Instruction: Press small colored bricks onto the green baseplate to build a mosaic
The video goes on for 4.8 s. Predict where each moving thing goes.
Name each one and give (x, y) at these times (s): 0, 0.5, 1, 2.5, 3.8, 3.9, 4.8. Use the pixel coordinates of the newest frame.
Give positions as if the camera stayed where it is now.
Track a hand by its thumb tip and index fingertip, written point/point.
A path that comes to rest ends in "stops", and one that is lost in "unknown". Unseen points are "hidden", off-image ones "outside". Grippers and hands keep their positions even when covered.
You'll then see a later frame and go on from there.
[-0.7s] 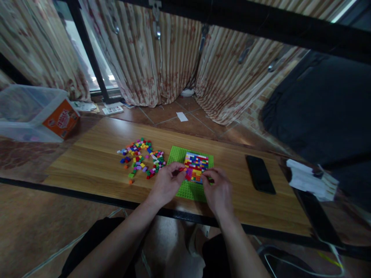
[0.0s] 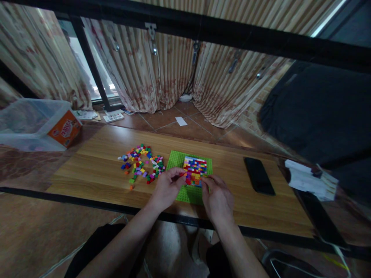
small orange brick: (202, 177) (192, 177) (208, 173) (202, 179) (212, 170) (212, 170) (209, 173)
right hand: (204, 181)/(198, 181) (195, 180)/(189, 181) (210, 175)/(205, 175) (203, 179)/(199, 181) (214, 171)/(211, 171) (214, 171)/(210, 172) (210, 172)/(208, 174)

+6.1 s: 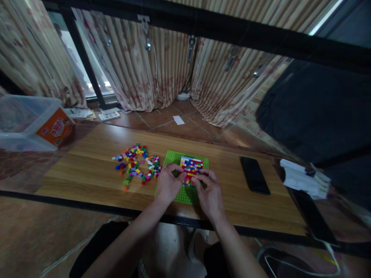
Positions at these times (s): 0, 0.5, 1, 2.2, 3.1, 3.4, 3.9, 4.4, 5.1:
left hand: (183, 173)/(184, 173) (180, 171)/(184, 172) (188, 185)/(195, 181) (186, 184)/(194, 180) (183, 183)/(181, 164) (170, 179)/(172, 162) (136, 163)/(145, 154) (141, 160)/(149, 156) (137, 161)/(143, 161)
right hand: (194, 178)/(191, 178) (198, 178)/(196, 178) (197, 177)/(196, 180) (213, 179)/(208, 172) (199, 173)/(201, 170) (205, 170)/(208, 164) (170, 179)/(165, 174) (147, 168)/(152, 154) (136, 163)/(141, 153)

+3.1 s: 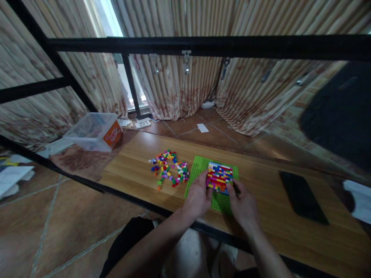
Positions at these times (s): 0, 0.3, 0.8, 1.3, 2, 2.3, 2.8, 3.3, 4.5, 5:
small blue brick: hidden hidden hidden hidden hidden hidden hidden (172, 163) (217, 181) (220, 183)
left hand: (210, 190)/(209, 171) (198, 185)/(200, 168) (167, 166)/(174, 159) (171, 164)/(178, 161) (168, 165)/(173, 165) (168, 164)/(172, 162) (163, 162)/(169, 160) (174, 162)/(175, 161) (210, 179)/(209, 174) (215, 180)/(209, 171)
right hand: (228, 183)/(230, 180) (235, 180)/(238, 175) (199, 184)/(194, 179) (178, 172)/(181, 159) (169, 166)/(172, 157) (179, 163)/(181, 157) (168, 164)/(171, 156) (175, 166)/(169, 159) (222, 183)/(219, 184) (222, 182)/(221, 183)

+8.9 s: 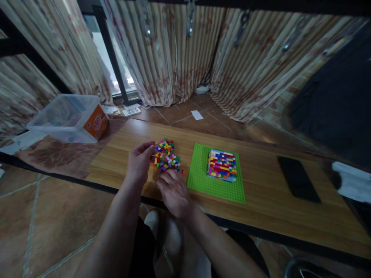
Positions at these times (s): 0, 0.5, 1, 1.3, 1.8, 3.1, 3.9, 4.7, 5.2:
left hand: (159, 146)/(157, 144) (178, 151)/(176, 149) (202, 162)/(203, 162) (208, 167)/(212, 167) (211, 172)/(216, 170) (205, 167)/(210, 167) (165, 161)/(172, 160) (173, 161)/(175, 163) (175, 162)/(176, 168)
right hand: (157, 185)/(154, 186) (188, 177)/(180, 174) (227, 168)/(225, 164) (217, 172)/(215, 168) (213, 171)/(212, 165) (225, 174)/(214, 166) (227, 169)/(220, 165) stops

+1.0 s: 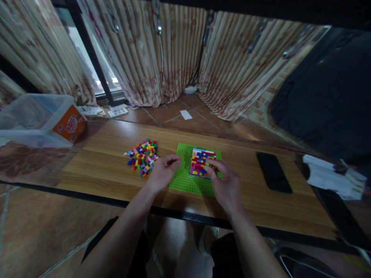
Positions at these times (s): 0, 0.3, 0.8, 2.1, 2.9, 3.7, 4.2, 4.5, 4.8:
left hand: (182, 162)/(184, 162) (188, 166)/(193, 167) (192, 171)/(197, 170) (186, 167)/(191, 166) (146, 163)/(155, 161) (155, 163)/(157, 165) (157, 164)/(158, 169) (157, 164)/(158, 168) (155, 164)/(158, 166)
right hand: (206, 167)/(204, 163) (197, 171)/(195, 167) (194, 170)/(194, 164) (205, 173)/(195, 165) (206, 167)/(201, 164) stops

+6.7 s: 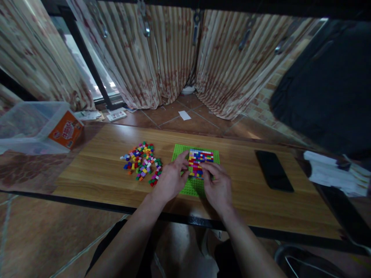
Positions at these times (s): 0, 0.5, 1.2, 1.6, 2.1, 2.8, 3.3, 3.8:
small purple brick: hidden hidden hidden hidden hidden hidden (173, 165) (196, 168)
left hand: (187, 171)/(191, 152) (186, 171)/(191, 154) (183, 173)/(189, 157) (167, 164)/(171, 154) (139, 168)/(144, 165) (147, 171)/(152, 171) (175, 168)/(176, 168) (194, 172)/(199, 172)
right hand: (204, 168)/(197, 166) (199, 174)/(189, 168) (200, 181)/(186, 169) (203, 177)/(192, 162) (201, 172)/(193, 166) (199, 171)/(192, 168) (214, 165)/(206, 162) (212, 167)/(204, 164)

